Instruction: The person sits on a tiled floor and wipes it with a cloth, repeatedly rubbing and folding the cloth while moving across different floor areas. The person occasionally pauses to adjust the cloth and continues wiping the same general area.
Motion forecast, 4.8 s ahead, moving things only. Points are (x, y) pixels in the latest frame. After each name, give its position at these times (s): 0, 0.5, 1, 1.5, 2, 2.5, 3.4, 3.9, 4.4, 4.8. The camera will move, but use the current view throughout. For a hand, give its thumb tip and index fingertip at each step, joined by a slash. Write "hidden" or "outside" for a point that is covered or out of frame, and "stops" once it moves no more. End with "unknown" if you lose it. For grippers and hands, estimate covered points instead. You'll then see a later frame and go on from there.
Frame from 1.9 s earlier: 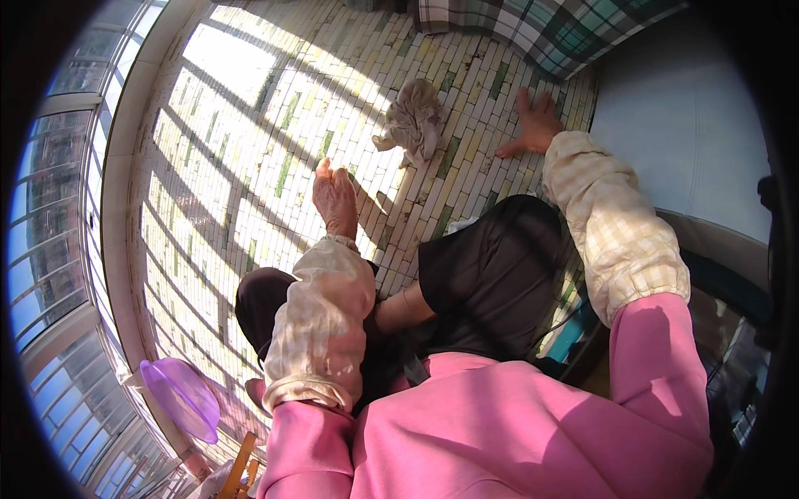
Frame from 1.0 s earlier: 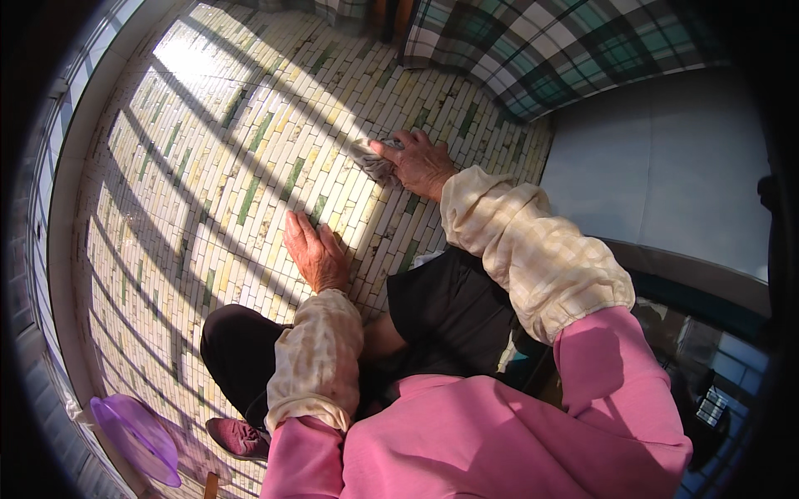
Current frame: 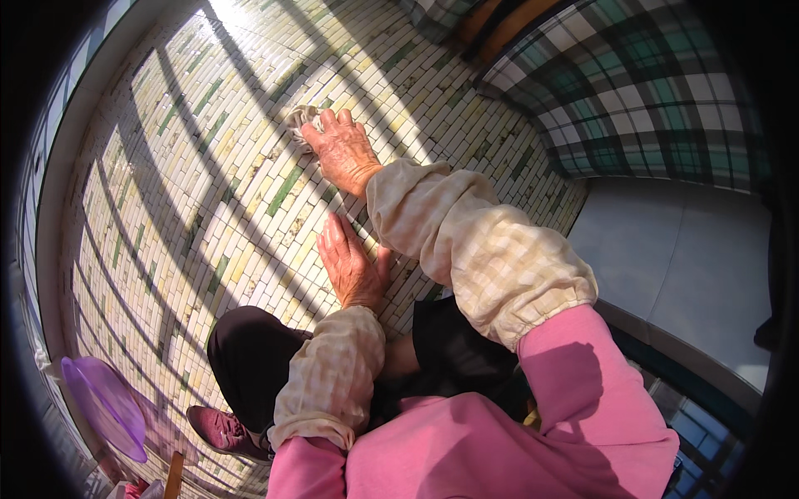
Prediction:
beige cleaning cloth: (310, 127) (451, 83) (366, 174) (548, 215) (390, 208) (483, 119) (508, 210) (498, 182) (535, 232) (383, 216)
right hand: (330, 152)/(316, 136) (446, 95)/(442, 79) (382, 189)/(371, 173) (546, 220)/(547, 214) (411, 210)/(401, 193) (475, 131)/(479, 131) (505, 213)/(511, 193) (502, 190)/(494, 171) (528, 225)/(537, 222) (384, 229)/(391, 219)

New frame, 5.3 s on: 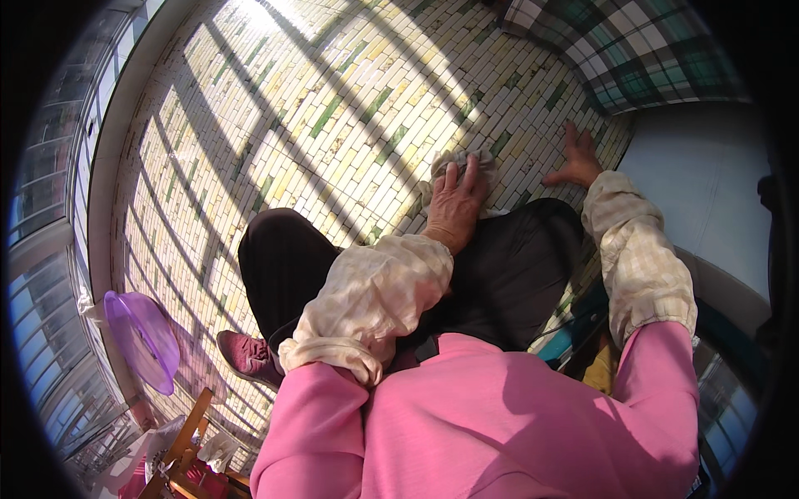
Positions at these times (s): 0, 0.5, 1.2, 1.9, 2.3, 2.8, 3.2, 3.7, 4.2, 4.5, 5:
beige cleaning cloth: (458, 172) (294, 110) (479, 125) (448, 109) (391, 92) (255, 132) (415, 68) (242, 91) (405, 68) (276, 73) (309, 96)
left hand: (468, 199)/(481, 173) (307, 116)/(297, 107) (471, 144)/(485, 121) (455, 134)/(440, 113) (383, 109)/(383, 90) (266, 132)/(251, 124) (408, 86)/(413, 70) (252, 92)/(246, 76) (399, 81)/(409, 66) (275, 86)/(273, 69) (325, 115)/(308, 98)
right hand: (548, 182)/(573, 121) (545, 184)/(571, 123) (546, 184)/(571, 123) (545, 182)/(571, 121) (523, 141)/(537, 123) (445, 98)/(471, 75) (443, 105)/(468, 73) stops

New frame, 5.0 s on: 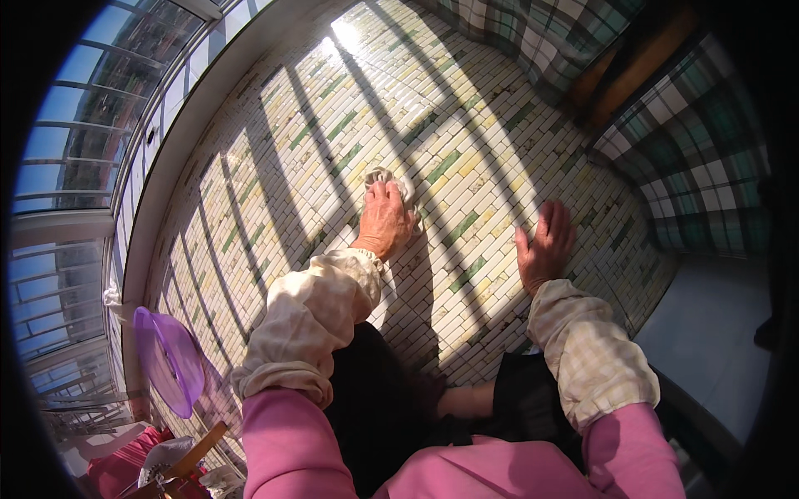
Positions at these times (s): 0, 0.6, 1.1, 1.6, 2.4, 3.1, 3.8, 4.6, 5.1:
beige cleaning cloth: (390, 191) (256, 271) (419, 166) (427, 138) (471, 171) (286, 258) (349, 224) (323, 196) (315, 201)
left hand: (403, 216)/(388, 193) (263, 274)/(252, 260) (413, 191)/(419, 165) (414, 157)/(422, 133) (460, 206)/(467, 176) (293, 248)/(278, 246) (338, 228)/(343, 210) (298, 199)/(302, 181) (284, 206)/(285, 198)

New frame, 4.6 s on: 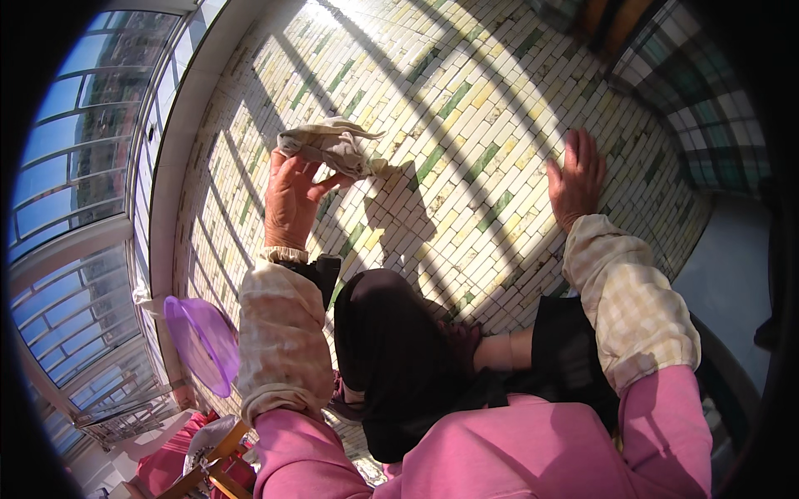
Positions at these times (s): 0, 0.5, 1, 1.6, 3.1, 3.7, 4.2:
beige cleaning cloth: (328, 146) (320, 153) (290, 138) (400, 174) (377, 149) (292, 274) (344, 152)
left hand: (301, 154)/(305, 136) (288, 164)/(289, 156) (225, 156)/(230, 133) (353, 170)/(345, 148) (365, 170)/(374, 146) (300, 283)/(293, 264) (341, 178)/(342, 156)

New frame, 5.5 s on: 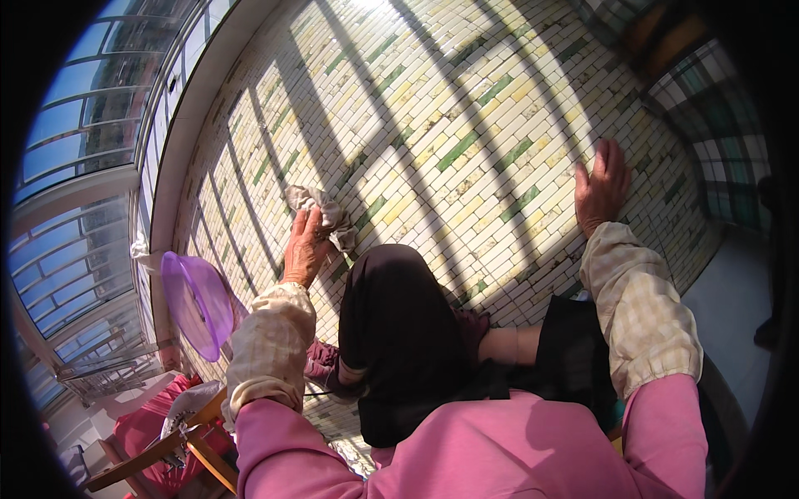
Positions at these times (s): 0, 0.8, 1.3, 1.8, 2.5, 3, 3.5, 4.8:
beige cleaning cloth: (322, 217) (379, 186) (432, 107) (344, 214) (473, 86) (301, 194) (509, 143) (416, 198)
left hand: (324, 239)/(316, 209) (357, 206)/(376, 188) (415, 121)/(434, 106) (336, 227)/(345, 207) (459, 99)/(475, 73) (303, 184)/(291, 189) (518, 169)/(524, 142) (421, 208)/(438, 198)

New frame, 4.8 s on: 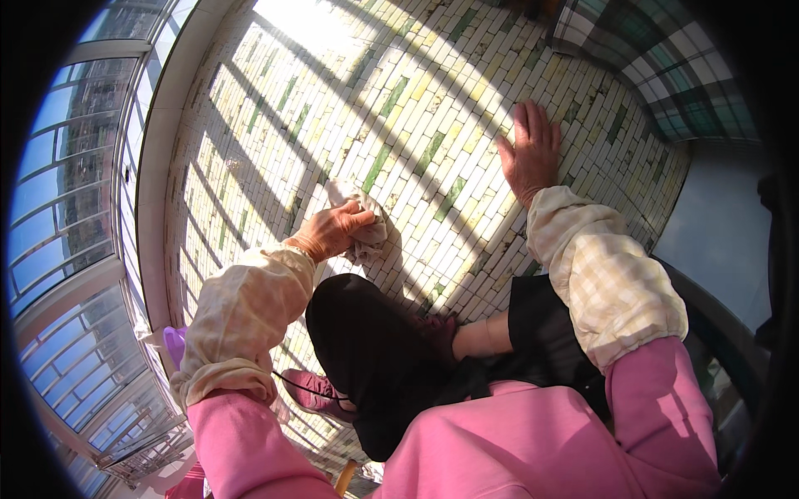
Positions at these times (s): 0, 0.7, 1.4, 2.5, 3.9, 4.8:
beige cleaning cloth: (360, 222) (424, 130) (404, 110) (403, 167) (432, 210) (432, 210)
left hand: (364, 231)/(376, 217) (421, 152)/(444, 133) (397, 125)/(401, 97) (397, 165)/(408, 140) (363, 139)/(367, 155) (363, 140)/(364, 163)

